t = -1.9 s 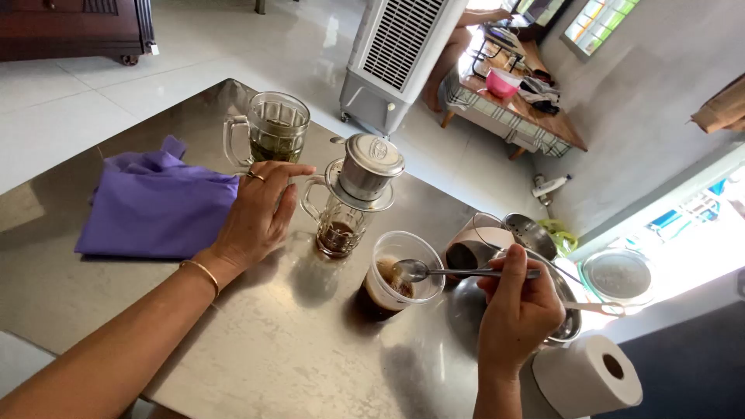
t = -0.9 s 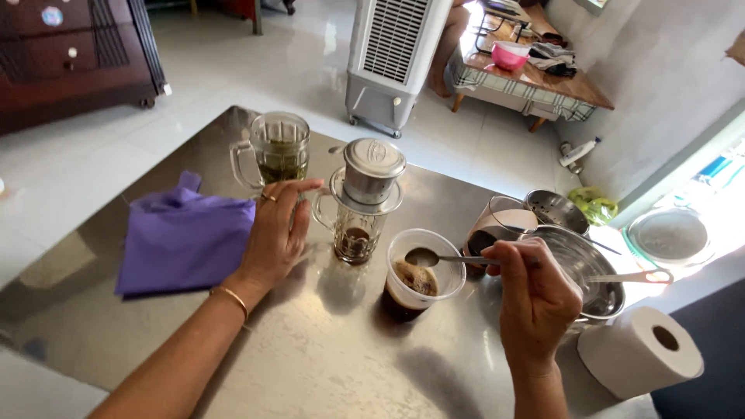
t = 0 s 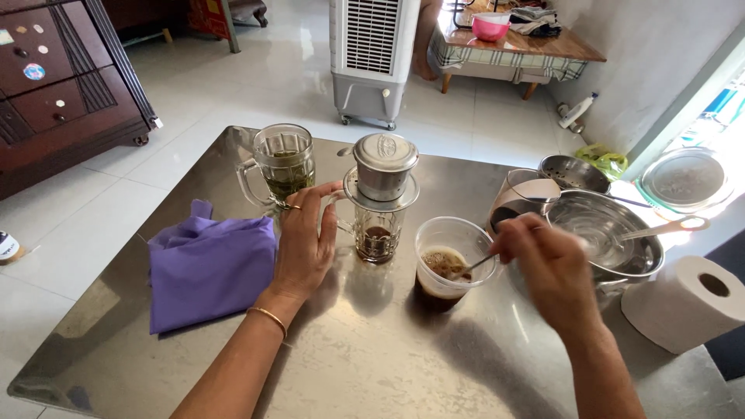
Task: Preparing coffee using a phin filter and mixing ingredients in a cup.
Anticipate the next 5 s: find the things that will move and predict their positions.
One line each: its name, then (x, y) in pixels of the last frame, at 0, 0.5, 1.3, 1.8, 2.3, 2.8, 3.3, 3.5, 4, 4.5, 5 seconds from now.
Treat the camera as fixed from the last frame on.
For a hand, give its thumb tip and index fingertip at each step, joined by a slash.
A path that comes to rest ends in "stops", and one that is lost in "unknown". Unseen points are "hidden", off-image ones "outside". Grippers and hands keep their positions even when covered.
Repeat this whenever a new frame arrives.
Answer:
long metal spoon: (483, 261) (476, 240) (492, 242) (503, 246) (530, 230) (518, 238) (492, 252) (475, 249) (503, 265) (498, 259) (502, 251)
clear plastic cup of coffee: (451, 264) (451, 264) (451, 264) (451, 264) (451, 264) (451, 264) (446, 269) (452, 266) (467, 265) stops
left hand: (333, 206)/(337, 188) (333, 205)/(337, 188) (333, 205)/(336, 188) (332, 205)/(335, 188) (325, 199)/(325, 177) (395, 269)/(387, 257) (464, 319)/(428, 231) (466, 306)/(439, 247) (480, 306)/(445, 244) stops
right hand: (511, 231)/(500, 250) (534, 221)/(513, 231) (533, 214)/(517, 220) (553, 200)/(536, 223) (601, 197)/(567, 222) (579, 217)/(543, 229) (528, 222)/(510, 225) (508, 232)/(497, 231) (524, 227)/(512, 252) (521, 227)/(505, 248) (543, 231)/(518, 244)

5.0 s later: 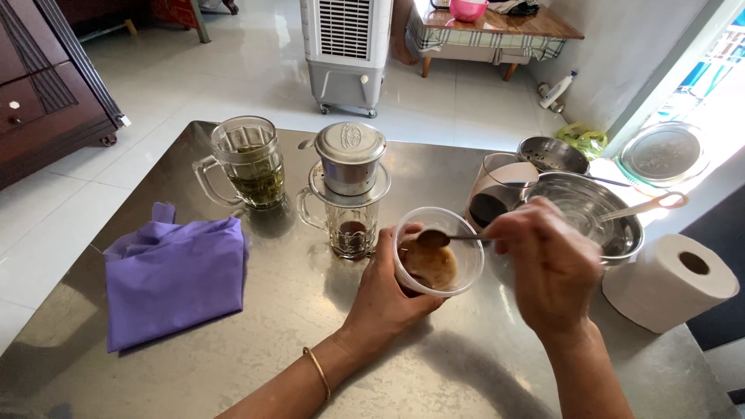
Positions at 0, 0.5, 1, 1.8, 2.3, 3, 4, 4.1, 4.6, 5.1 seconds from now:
long metal spoon: (475, 237) (491, 230) (467, 247) (469, 247) (462, 244) (460, 237) (471, 230) (464, 239) (469, 225) (487, 228)
clear plastic cup of coffee: (434, 256) (430, 255) (426, 261) (426, 260) (426, 260) (426, 251) (426, 239) stops
glass mug with metal phin filter: (350, 197) (350, 197) (350, 197) (346, 197) (326, 187) stops
left hand: (452, 294)/(417, 229) (452, 296)/(418, 228) (446, 321)/(406, 235) (371, 239)/(328, 211) (353, 228)/(305, 198) (446, 284)/(387, 200) (441, 281)/(412, 219) (443, 277)/(409, 217) stops
right hand: (515, 215)/(492, 230) (544, 200)/(514, 218) (478, 214)/(471, 231) (482, 214)/(469, 228) (471, 218)/(462, 229) (476, 222)/(466, 222) (517, 218)/(501, 226) (493, 217)/(483, 231) (536, 213)/(509, 227) (549, 198)/(518, 214)

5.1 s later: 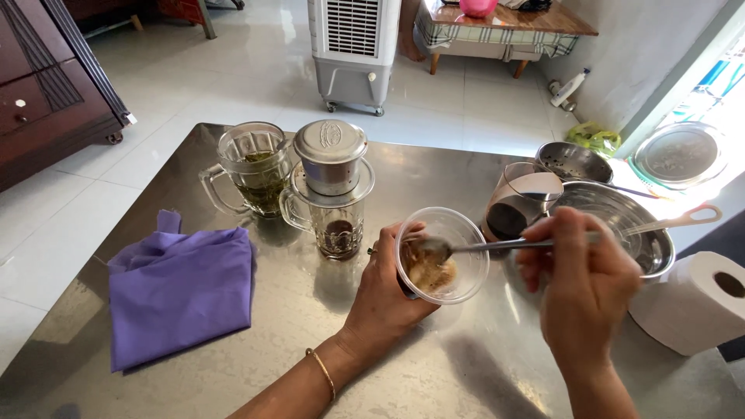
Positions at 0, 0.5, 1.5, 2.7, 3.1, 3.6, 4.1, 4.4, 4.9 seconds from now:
long metal spoon: (503, 244) (481, 259) (484, 247) (503, 236) (475, 259) (470, 246) (498, 240) (470, 242) (491, 242)
clear plastic cup of coffee: (439, 258) (440, 259) (435, 255) (430, 251) (432, 250) stops
left hand: (453, 292)/(419, 226) (451, 292)/(418, 225) (451, 290)/(414, 223) (447, 283)/(410, 220) (446, 285)/(409, 220) (444, 285)/(409, 220) (442, 284)/(410, 220) (439, 284)/(407, 217) (440, 281)/(404, 216)
right hand: (572, 214)/(537, 230) (517, 223)/(494, 246) (532, 249)/(512, 254) (569, 221)/(534, 232) (509, 227)/(487, 248) (501, 237)/(488, 242) (561, 215)/(526, 232) (507, 240)/(489, 245) (543, 216)/(514, 233)

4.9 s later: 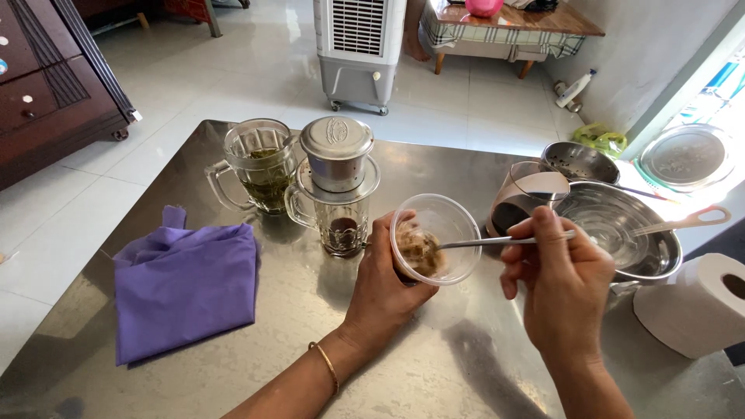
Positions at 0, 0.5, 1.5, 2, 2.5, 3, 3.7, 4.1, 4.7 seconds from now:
long metal spoon: (495, 241) (487, 257) (505, 231) (544, 216) (512, 237) (475, 255) (469, 252) (506, 234) (487, 249)
right hand: (548, 215)/(518, 232) (552, 246)/(516, 254) (590, 211)/(562, 224) (650, 227)/(606, 237) (583, 238)/(542, 250) (506, 225)/(482, 242) (492, 234)/(476, 245) (580, 213)/(545, 224) (530, 218)/(504, 236)

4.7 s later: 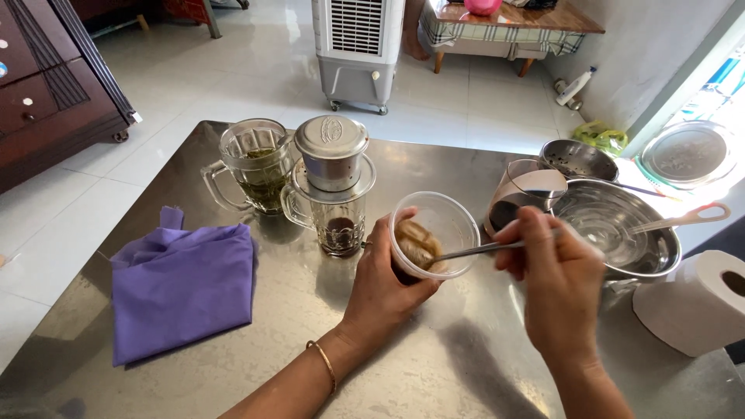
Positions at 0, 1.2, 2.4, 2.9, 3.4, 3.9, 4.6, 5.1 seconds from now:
long metal spoon: (487, 248) (489, 252) (499, 244) (469, 254) (515, 232) (482, 255) (474, 261) (509, 232)
clear plastic cup of coffee: (431, 239) (448, 254) (438, 247) stops
left hand: (444, 277)/(412, 211) (463, 300)/(432, 227) (456, 289)/(424, 220) stops
right hand: (530, 217)/(504, 235) (526, 231)/(507, 251) (566, 206)/(537, 228) (500, 230)/(484, 248) (597, 210)/(554, 232) (528, 216)/(504, 241) (511, 223)/(489, 245) (572, 217)/(538, 232)

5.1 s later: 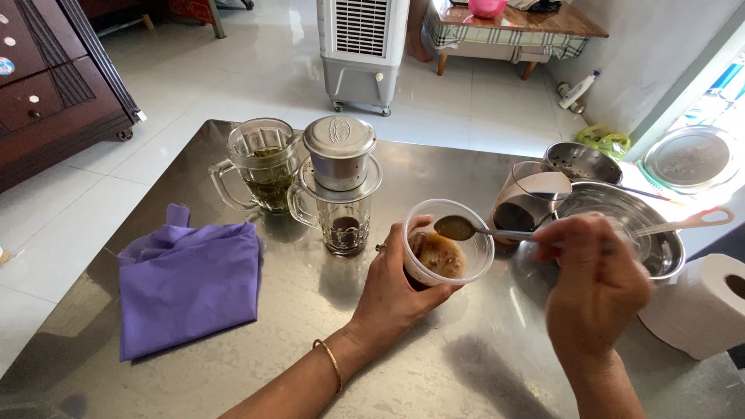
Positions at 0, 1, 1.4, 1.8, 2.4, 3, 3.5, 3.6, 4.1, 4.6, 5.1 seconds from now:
long metal spoon: (518, 235) (480, 246) (512, 241) (482, 251) (518, 235) (516, 237) (486, 257) (496, 249) (475, 251) (520, 233) (488, 255)
right hand: (582, 221)/(547, 235) (515, 233)/(495, 248) (579, 210)/(550, 222) (514, 230)/(500, 248) (581, 225)/(546, 237) (594, 210)/(558, 228) (523, 223)/(498, 242) (547, 217)/(520, 240) (507, 234)/(491, 248) (598, 212)/(560, 229) (530, 223)/(506, 242)

